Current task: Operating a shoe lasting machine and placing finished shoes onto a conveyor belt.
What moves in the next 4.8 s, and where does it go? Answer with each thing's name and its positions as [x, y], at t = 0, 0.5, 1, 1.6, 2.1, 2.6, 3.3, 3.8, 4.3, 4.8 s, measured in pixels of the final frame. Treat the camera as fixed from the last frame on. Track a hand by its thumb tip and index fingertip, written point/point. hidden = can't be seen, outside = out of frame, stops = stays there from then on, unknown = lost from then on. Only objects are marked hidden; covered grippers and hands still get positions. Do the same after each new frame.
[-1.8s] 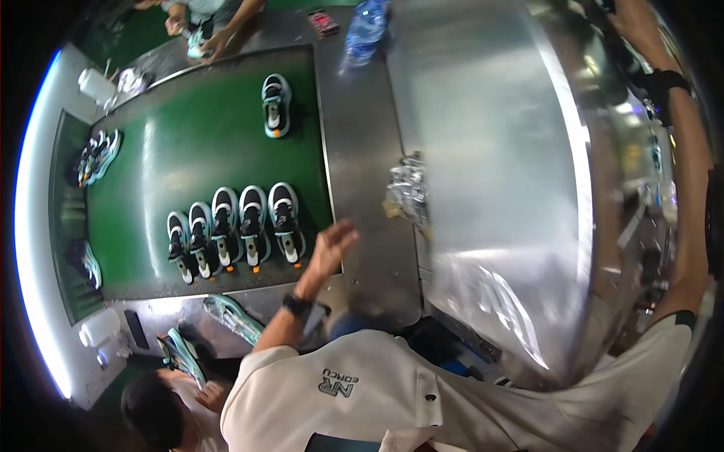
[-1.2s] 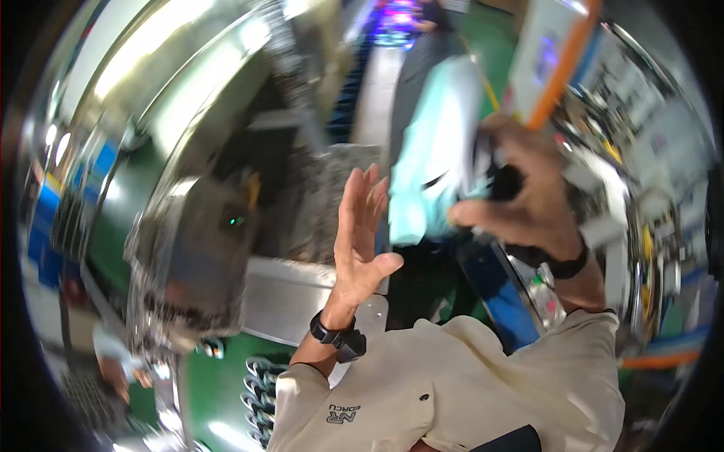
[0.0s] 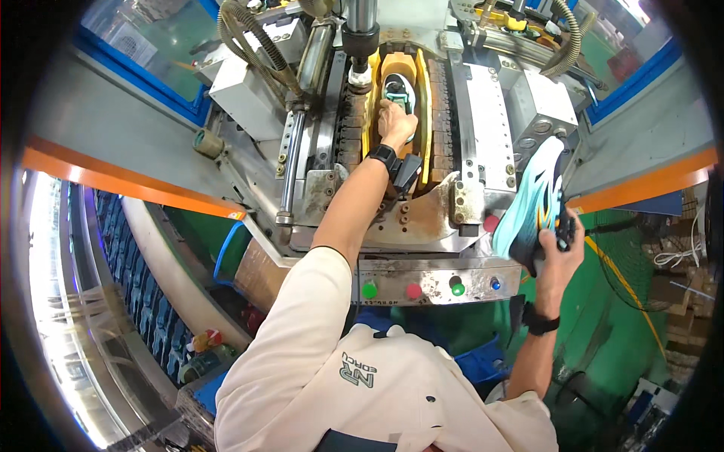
black and turquoise sneaker: [536, 207] [416, 111] [370, 111] [394, 124] hidden hidden hidden hidden hidden hidden
black and turquoise sneaker: [397, 98] [284, 238] [250, 379] outside outside outside outside stops
black and turquoise sneaker: hidden hidden hidden hidden hidden hidden outside outside [327, 349] [537, 239]
left hand: [409, 116]/[381, 103] [317, 263]/[317, 244] [285, 381]/[282, 370] [344, 421]/[331, 416] outside/[321, 449] outside [315, 432]/[312, 423] outside [322, 385]/[304, 342] [466, 153]/[445, 146]
right hand: [546, 226]/[563, 206] [416, 91]/[432, 87] [359, 164]/[359, 141] [351, 263]/[346, 262] [164, 446]/[161, 451] outside unknown

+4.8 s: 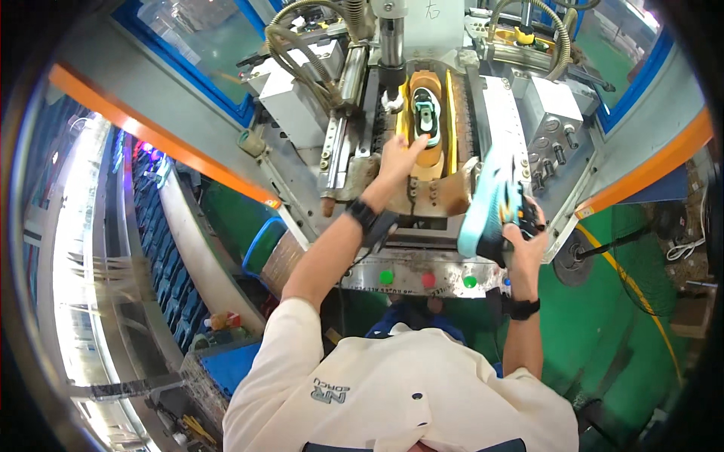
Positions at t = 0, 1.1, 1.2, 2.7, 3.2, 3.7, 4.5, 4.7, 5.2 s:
black and turquoise sneaker: [498, 209] [433, 112] [428, 111] [415, 97] hidden hidden hidden hidden hidden
black and turquoise sneaker: [425, 116] [257, 277] [258, 285] [309, 342] [315, 399] [300, 436] [255, 447] [238, 450] outside
left hand: [425, 141]/[413, 140] [252, 304]/[254, 295] [249, 311]/[251, 303] [305, 355]/[303, 345] [317, 407]/[318, 402] [302, 438]/[299, 439] outside/[223, 448] outside unknown
right hand: [507, 224]/[521, 199] [425, 102]/[434, 96] [421, 103]/[430, 96] outside unknown

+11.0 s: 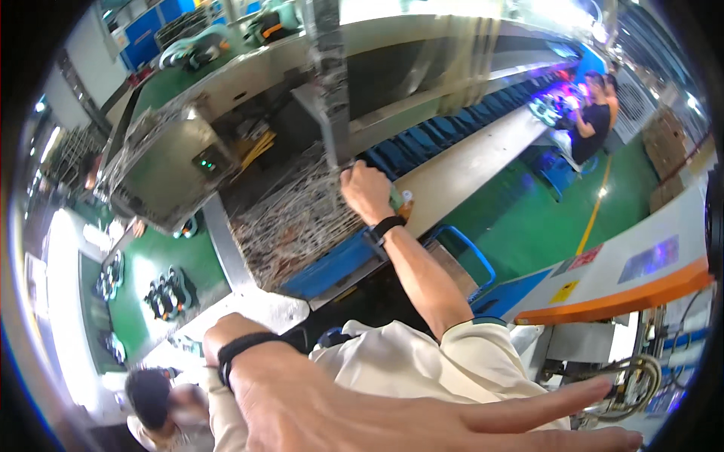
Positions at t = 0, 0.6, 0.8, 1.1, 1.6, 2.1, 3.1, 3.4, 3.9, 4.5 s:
black and turquoise sneaker: [195, 51] [195, 51] [195, 51] [195, 51] [195, 51] [105, 108] [71, 177] outside outside outside
right hand: [344, 171]/[355, 177] [348, 170]/[359, 176] [347, 170]/[360, 176] [344, 170]/[355, 175] [347, 168]/[350, 163] [153, 79]/[157, 49] [137, 155]/[224, 68] outside/[493, 444] outside outside

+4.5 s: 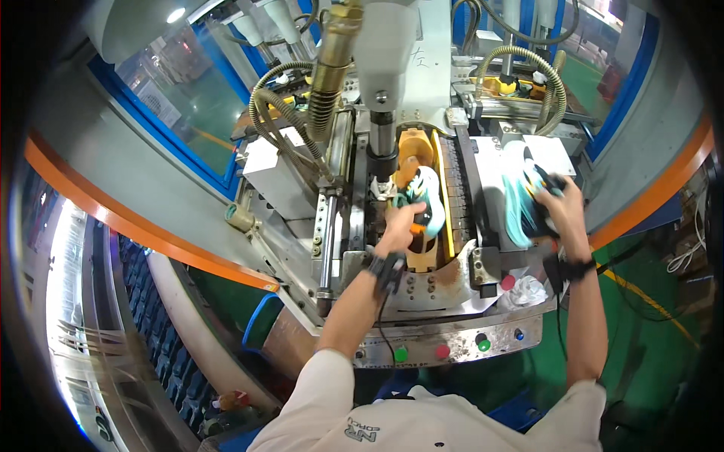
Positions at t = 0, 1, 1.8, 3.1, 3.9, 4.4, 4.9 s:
black and turquoise sneaker: [529, 194] [417, 199] [417, 199] hidden hidden hidden hidden
black and turquoise sneaker: [419, 203] [305, 391] [314, 405] outside outside stops
left hand: [417, 208]/[413, 206] [304, 414]/[304, 408] [321, 424]/[316, 414] outside outside outside outside
right hand: [537, 196]/[545, 178] [386, 340]/[383, 333] [390, 43]/[402, 13] [147, 253]/[143, 240] unknown

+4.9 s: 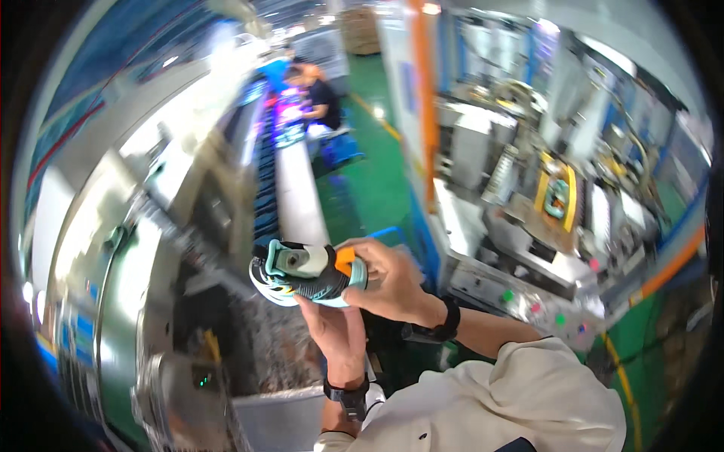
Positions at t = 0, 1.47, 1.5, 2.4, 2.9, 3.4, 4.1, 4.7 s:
black and turquoise sneaker: [308, 273] [582, 194] [573, 193] [558, 191] [558, 191] hidden hidden hidden
black and turquoise sneaker: [555, 197] [558, 202] [552, 199] [463, 319] [373, 440] outside stops
left hand: [295, 296]/[310, 262] [541, 217]/[540, 217] [536, 223]/[534, 222] [455, 350]/[446, 346] [375, 437]/[376, 437] outside outside outside
right hand: [349, 292]/[342, 247] [586, 192]/[592, 192] [577, 191]/[584, 189] [485, 290]/[483, 288] [448, 255]/[445, 251] [147, 252]/[146, 246] [86, 330]/[91, 317] [94, 376]/[82, 361]

